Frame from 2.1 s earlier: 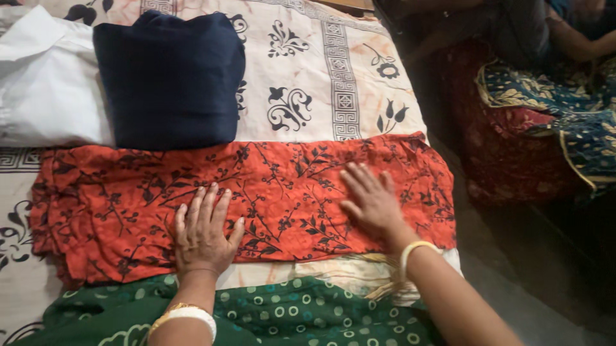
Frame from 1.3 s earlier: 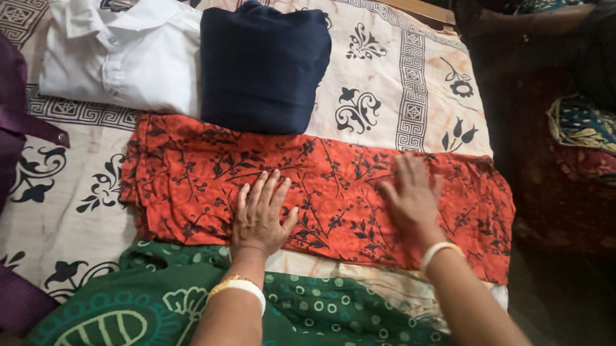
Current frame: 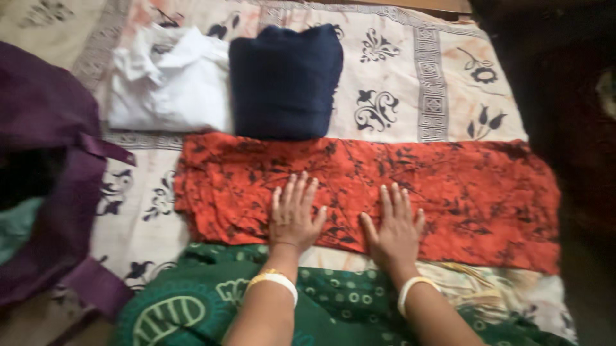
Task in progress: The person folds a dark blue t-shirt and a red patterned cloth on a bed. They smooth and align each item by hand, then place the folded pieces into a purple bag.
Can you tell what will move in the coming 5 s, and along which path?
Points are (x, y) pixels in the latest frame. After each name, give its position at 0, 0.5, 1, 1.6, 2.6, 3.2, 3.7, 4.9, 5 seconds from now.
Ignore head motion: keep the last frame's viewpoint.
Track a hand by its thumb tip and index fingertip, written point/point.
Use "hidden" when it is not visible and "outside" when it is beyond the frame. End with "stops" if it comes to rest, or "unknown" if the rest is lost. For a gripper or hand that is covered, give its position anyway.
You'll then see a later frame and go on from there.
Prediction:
red floral patterned cloth: (361, 197) (361, 197) (361, 197) (391, 201) (378, 200) (376, 201) (374, 199) (357, 199) (357, 199)
left hand: (324, 208)/(313, 177) (270, 184)/(258, 147) (229, 157)/(204, 125) (198, 138)/(189, 138) (178, 222)/(169, 184) (200, 144)/(187, 148) (205, 143)/(189, 145) (227, 143)/(222, 126) (254, 165)/(242, 142)
right hand: (363, 216)/(385, 187) (367, 216)/(390, 188) (371, 218)/(394, 191) stops

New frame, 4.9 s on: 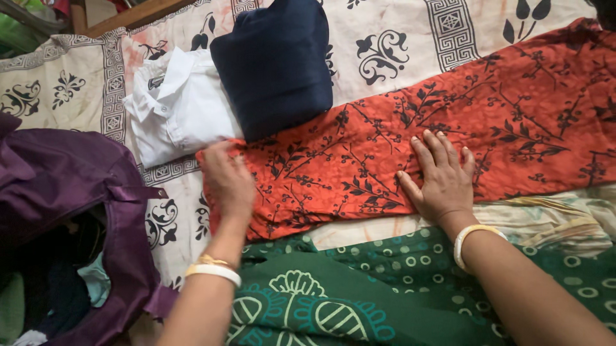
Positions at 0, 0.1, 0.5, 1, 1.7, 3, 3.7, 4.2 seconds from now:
left hand: (239, 158)/(227, 145) (271, 167)/(252, 151) (277, 165)/(228, 160) (275, 170)/(229, 167) (274, 173)/(230, 169) (274, 172)/(230, 169) (276, 171)/(232, 168) (250, 160)/(213, 152)
right hand: (400, 175)/(415, 138) (399, 175)/(414, 139) (395, 175)/(411, 138) (324, 200)/(322, 163) (424, 138)/(438, 101) (482, 136)/(506, 97) (397, 164)/(410, 130) (404, 162)/(416, 128)

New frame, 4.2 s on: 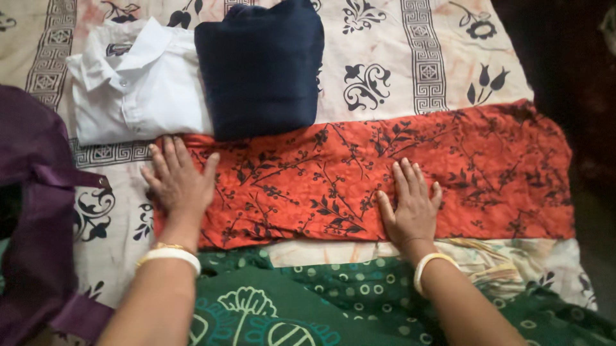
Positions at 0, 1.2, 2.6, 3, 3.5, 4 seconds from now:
red floral patterned cloth: (366, 181) (366, 181) (352, 161) (328, 172) (322, 180) (397, 199)
left hand: (217, 153)/(173, 133) (216, 207)/(197, 153) (183, 198)/(181, 183) (124, 198)/(123, 183) (112, 223)/(113, 197) (351, 309)/(323, 272)
right hand: (379, 193)/(397, 163) (380, 199)/(399, 171) (332, 269)/(345, 225) (309, 278)/(326, 219) (296, 257)/(318, 215) (343, 228)/(286, 223)

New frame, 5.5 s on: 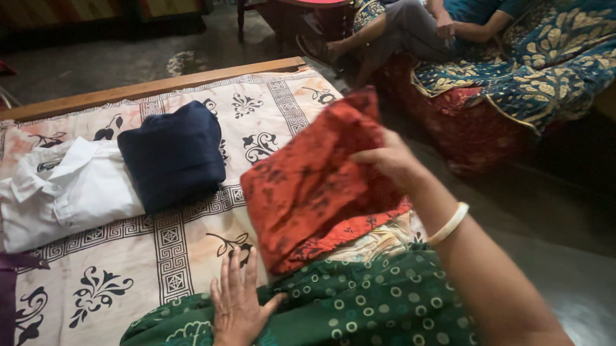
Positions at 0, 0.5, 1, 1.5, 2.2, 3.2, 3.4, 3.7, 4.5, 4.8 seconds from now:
red floral patterned cloth: (322, 187) (333, 202) (339, 196) (289, 225) (289, 230) stops
left hand: (284, 296)/(251, 243) (273, 242)/(261, 241) (293, 216)/(278, 220) (216, 242)/(198, 233) (243, 275)/(231, 222) (241, 244)/(206, 223) (239, 243)/(205, 223) (238, 243)/(205, 223) stops
right hand: (356, 160)/(353, 136) (379, 179)/(384, 161) (391, 184)/(406, 170) (364, 206)/(363, 180) (304, 239)/(309, 210) (304, 216)/(303, 192) (308, 201)/(310, 181) (323, 187)/(330, 172) (341, 201)/(346, 192) (339, 209)/(346, 202)

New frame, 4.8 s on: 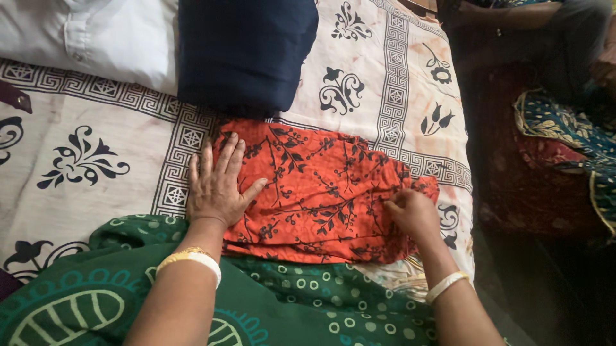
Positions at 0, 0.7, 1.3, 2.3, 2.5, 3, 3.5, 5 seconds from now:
right hand: (386, 205)/(396, 201) (399, 207)/(406, 211) (395, 214)/(406, 210) (401, 224)/(402, 220) (399, 225)/(398, 219) (403, 241)/(397, 220) (399, 216)/(411, 196) (375, 196)/(401, 179)

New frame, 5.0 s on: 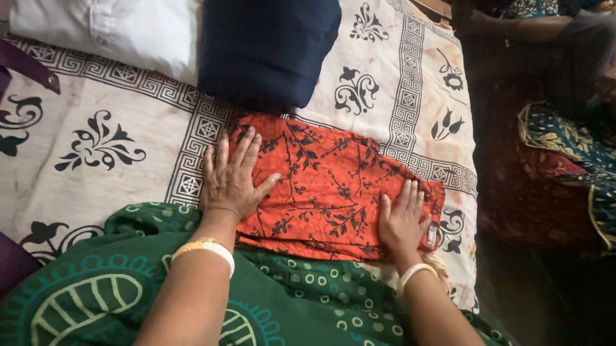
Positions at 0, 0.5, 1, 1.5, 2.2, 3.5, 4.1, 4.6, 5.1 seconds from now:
left hand: (277, 176)/(256, 132) (279, 175)/(261, 129) (321, 242)/(337, 195) (314, 236)/(340, 223) (341, 210)/(363, 175) (289, 219)/(265, 144) stops
right hand: (385, 197)/(411, 181) (389, 195)/(416, 178) (392, 198)/(421, 183) (392, 199)/(419, 185) (390, 199)/(418, 183) (377, 186)/(411, 170) (354, 182)/(373, 156) (331, 186)/(355, 157) (403, 197)/(423, 180)

